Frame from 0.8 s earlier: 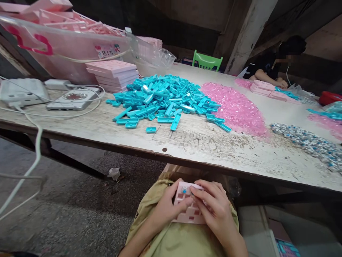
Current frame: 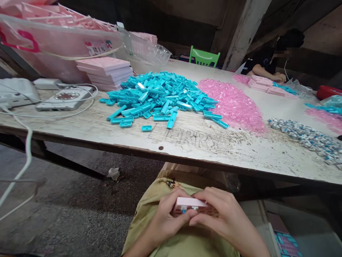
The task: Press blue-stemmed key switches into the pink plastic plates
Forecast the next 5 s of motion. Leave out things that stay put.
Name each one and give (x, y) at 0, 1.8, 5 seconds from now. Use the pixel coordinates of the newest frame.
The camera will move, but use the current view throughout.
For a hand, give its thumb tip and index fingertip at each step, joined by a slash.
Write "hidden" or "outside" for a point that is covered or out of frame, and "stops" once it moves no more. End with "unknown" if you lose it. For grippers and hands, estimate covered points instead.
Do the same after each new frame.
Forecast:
pink plastic keyboard plate: (192, 206) (200, 192) hidden
blue-stemmed key switch: (195, 208) (185, 166) hidden
left hand: (197, 209)/(191, 207) (187, 163)/(180, 161) unknown
right hand: (186, 221)/(191, 206) (252, 182)/(238, 179) unknown

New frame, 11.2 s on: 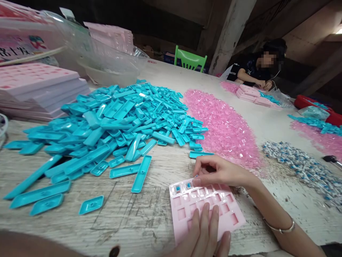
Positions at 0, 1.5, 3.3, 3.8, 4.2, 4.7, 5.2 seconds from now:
pink plastic keyboard plate: (206, 209) (207, 208) (214, 215) (217, 214) (218, 216) (220, 218) (221, 234)
blue-stemmed key switch: (189, 185) (190, 186) (199, 194) (199, 191) (201, 191) (205, 195) (216, 211)
blue-stemmed key switch: (197, 181) (195, 182) (209, 192) (209, 189) (212, 190) (217, 196) hidden
left hand: (215, 247)/(228, 230) outside/(230, 235) unknown
right hand: (190, 186)/(197, 180) (190, 186)/(203, 189) (217, 181)/(220, 192) (215, 176)/(220, 190) (218, 180)/(223, 192) (224, 187)/(229, 194) (208, 213)/(211, 197)

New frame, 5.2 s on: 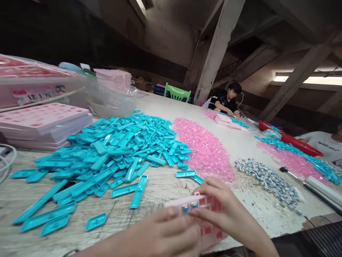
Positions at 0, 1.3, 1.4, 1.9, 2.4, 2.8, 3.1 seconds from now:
pink plastic keyboard plate: (199, 223) (173, 208) (174, 209) (174, 217) (174, 222) (176, 232) (171, 213)
blue-stemmed key switch: (194, 206) (166, 187) (167, 188) hidden hidden hidden hidden
left hand: (190, 239)/(199, 229) (178, 192)/(172, 192) (178, 192)/(172, 192) (179, 199)/(173, 199) (180, 201)/(174, 203) (183, 208)/(182, 206) (176, 185)/(170, 192)
right hand: (190, 209)/(192, 199) (172, 189)/(178, 187) (172, 189)/(177, 187) (173, 196)/(179, 195) (171, 197)/(181, 200) (177, 200)/(188, 207) (168, 186)/(182, 194)

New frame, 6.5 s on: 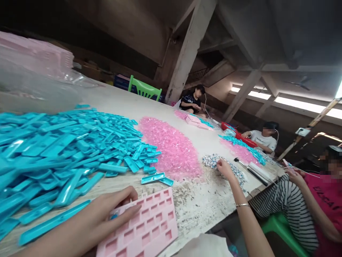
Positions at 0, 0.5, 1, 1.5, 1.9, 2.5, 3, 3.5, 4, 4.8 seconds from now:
pink plastic keyboard plate: (142, 227) (141, 231) (140, 236) (138, 242) (136, 244) (134, 235) (128, 218) (129, 223) (136, 226) (136, 222)
blue-stemmed key switch: hidden hidden hidden (133, 209) (134, 209) (131, 204) (128, 199) (127, 215) (131, 226) (130, 212)
blue-stemmed key switch: hidden (215, 164) (213, 162) (145, 206) (144, 205) (147, 198) (141, 195) (139, 211) (145, 221) (143, 209)
right hand: (212, 162)/(214, 161) (211, 166)/(212, 165) (209, 162)/(209, 163) (148, 207)/(138, 204) (148, 205)/(135, 202) (148, 203)/(142, 199) (145, 201)/(137, 197) (130, 229)/(138, 206) (136, 229)/(153, 221) (134, 222)/(145, 207)

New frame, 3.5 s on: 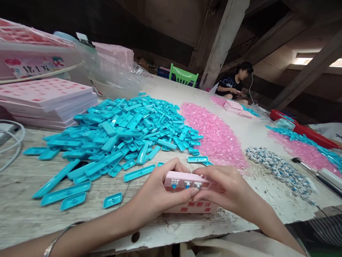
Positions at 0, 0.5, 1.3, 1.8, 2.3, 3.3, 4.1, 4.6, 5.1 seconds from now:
pink plastic keyboard plate: (190, 193) (195, 197) (194, 193) (195, 192) (191, 189) (183, 184) stops
blue-stemmed key switch: (188, 185) (191, 196) (188, 183) hidden hidden hidden hidden hidden hidden
blue-stemmed key switch: (198, 186) (201, 195) (198, 184) (195, 176) (192, 172) (188, 163) (188, 164) (187, 165) (189, 168)
blue-stemmed key switch: hidden hidden hidden hidden (265, 155) (194, 162) (193, 165) (193, 165) (195, 168)
left hand: (199, 189)/(187, 185) (207, 221)/(191, 194) (200, 190)/(187, 188) (198, 173)/(182, 174) unknown
right hand: (195, 199)/(195, 180) (195, 199)/(209, 198) (191, 192)/(199, 183) (257, 155)/(256, 153) (262, 152)/(259, 151) (195, 166)/(191, 165) (195, 168)/(193, 166) (194, 169)/(193, 167) (196, 170)/(195, 162)

